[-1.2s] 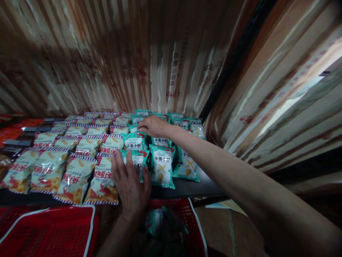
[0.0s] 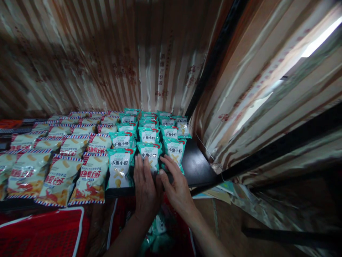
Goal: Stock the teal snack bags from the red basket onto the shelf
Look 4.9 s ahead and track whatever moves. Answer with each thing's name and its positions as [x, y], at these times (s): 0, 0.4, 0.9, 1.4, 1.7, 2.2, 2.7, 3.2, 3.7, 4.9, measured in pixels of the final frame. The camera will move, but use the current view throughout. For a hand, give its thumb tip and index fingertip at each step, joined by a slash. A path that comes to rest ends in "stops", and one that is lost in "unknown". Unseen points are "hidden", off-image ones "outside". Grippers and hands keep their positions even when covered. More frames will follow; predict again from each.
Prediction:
cream snack bag with red lettering and striped edges: [91, 178] [91, 178] [91, 178] [91, 178] [91, 178] [91, 178] [91, 178] [88, 172] [95, 168] [98, 162]
cream snack bag with red lettering and striped edges: [59, 181] [59, 181] [59, 181] [59, 181] [59, 181] [59, 181] [59, 181] [55, 178] [56, 175] [54, 170]
left hand: [158, 174]/[147, 158] [155, 171]/[144, 156] [160, 175]/[152, 159] [177, 204]/[181, 184] [178, 202]/[181, 179] [175, 199]/[178, 177] [69, 215]/[42, 201] [54, 205]/[45, 194] [58, 197]/[51, 188] [60, 186]/[56, 174]
right hand: [162, 171]/[160, 159] [159, 172]/[156, 159] [168, 170]/[162, 158] [191, 160]/[187, 152] [188, 162]/[186, 154] [187, 162]/[186, 154] [178, 175]/[179, 160] [73, 209]/[53, 192] [78, 199]/[68, 183] [91, 181]/[78, 168]

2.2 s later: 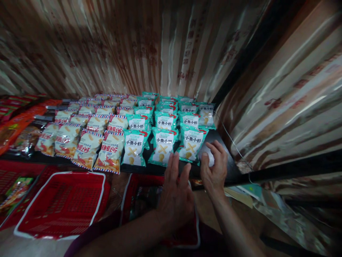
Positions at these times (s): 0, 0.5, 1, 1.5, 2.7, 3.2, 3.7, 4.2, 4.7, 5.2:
cream snack bag with red lettering and striped edges: [110, 152] [110, 152] [108, 147] [114, 145] [119, 140] [122, 136] [122, 135] [121, 135] [120, 136] [119, 136]
cream snack bag with red lettering and striped edges: [87, 148] [87, 148] [83, 147] [85, 145] [85, 140] [88, 138] [90, 137] stops
left hand: [185, 186]/[192, 166] [91, 176]/[72, 161] [83, 167]/[77, 157] [85, 161]/[81, 154] [86, 154]/[84, 144] [89, 153]/[85, 142] [90, 151]/[88, 141] [91, 151]/[86, 140] [90, 151]/[84, 141] [88, 152]/[82, 142]
right hand: [206, 153]/[205, 144] [192, 163]/[196, 147] [95, 172]/[80, 156] [99, 166]/[91, 152] [110, 155]/[100, 142] [108, 151]/[103, 138] [109, 149]/[105, 137] [109, 149]/[105, 136] [107, 150]/[100, 135] [107, 152]/[97, 137]

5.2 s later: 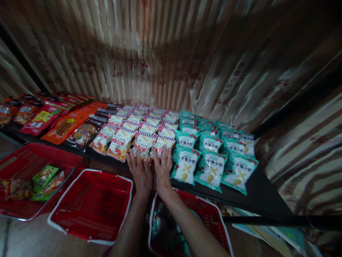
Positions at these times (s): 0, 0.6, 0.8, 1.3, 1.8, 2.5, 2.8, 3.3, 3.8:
left hand: [145, 160]/[138, 149] [144, 160]/[136, 149] [145, 160]/[137, 149] [185, 185]/[194, 176] [220, 218]/[230, 213] [163, 167]/[162, 156] [158, 167]/[155, 155] [160, 165]/[158, 157] [156, 168]/[162, 162]
right hand: [155, 162]/[155, 148] [155, 163]/[155, 149] [155, 169]/[158, 154] [182, 203]/[187, 186] [210, 232]/[199, 217] [193, 215]/[184, 201] [177, 187]/[167, 176] [171, 182]/[164, 169] [181, 189]/[174, 176]

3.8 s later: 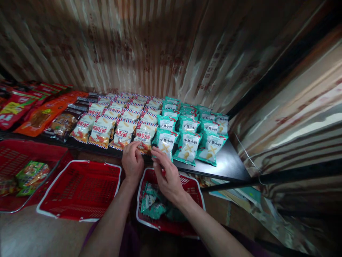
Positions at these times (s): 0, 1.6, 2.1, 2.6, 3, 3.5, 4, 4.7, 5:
teal snack bag: hidden hidden [186, 204] [191, 210] [197, 210] [208, 185] [227, 173] [230, 173] [220, 156]
right hand: [156, 163]/[150, 153] [197, 194]/[188, 187] [196, 193]/[189, 187] [197, 194]/[190, 187] [209, 196]/[195, 186] [232, 179]/[213, 173] [249, 158]/[232, 158] [263, 157]/[237, 157] [260, 162]/[227, 145]

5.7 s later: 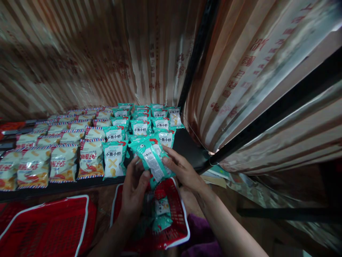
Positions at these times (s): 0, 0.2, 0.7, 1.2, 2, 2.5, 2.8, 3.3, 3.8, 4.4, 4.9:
teal snack bag: [152, 159] [149, 160] [138, 157] [138, 157] [137, 155] [135, 156] [135, 158] [133, 159] [134, 160] [136, 161] [145, 161]
left hand: [150, 168]/[143, 157] [148, 164]/[141, 155] [131, 160]/[123, 154] [131, 160]/[121, 154] [127, 161]/[120, 154] [126, 163]/[119, 153] [126, 165]/[118, 155] [128, 166]/[118, 155] [128, 169]/[119, 157] [129, 176]/[121, 158] [131, 190]/[131, 166]
right hand: [163, 158]/[158, 145] [159, 160]/[154, 148] [148, 170]/[152, 149] [144, 176]/[151, 152] [148, 171]/[146, 157] [150, 173]/[147, 159] [150, 173]/[146, 160] [154, 174]/[144, 158] [154, 178]/[143, 158] [145, 186]/[145, 157] [144, 184]/[149, 153]

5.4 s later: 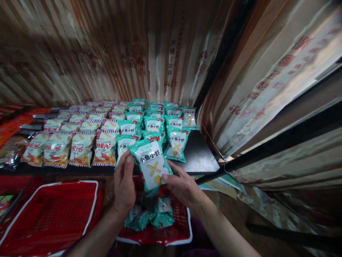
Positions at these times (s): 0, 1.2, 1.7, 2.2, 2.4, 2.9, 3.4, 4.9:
teal snack bag: [152, 164] [153, 161] [154, 164] [153, 162] [149, 159] stops
left hand: [129, 156]/[133, 150] [142, 158]/[139, 148] unknown
right hand: [162, 175]/[154, 161] [161, 167]/[155, 157] [164, 166]/[157, 160] [162, 165]/[157, 160] [163, 166]/[160, 159] [162, 167]/[164, 161] [162, 169]/[166, 158] [164, 181]/[151, 176]

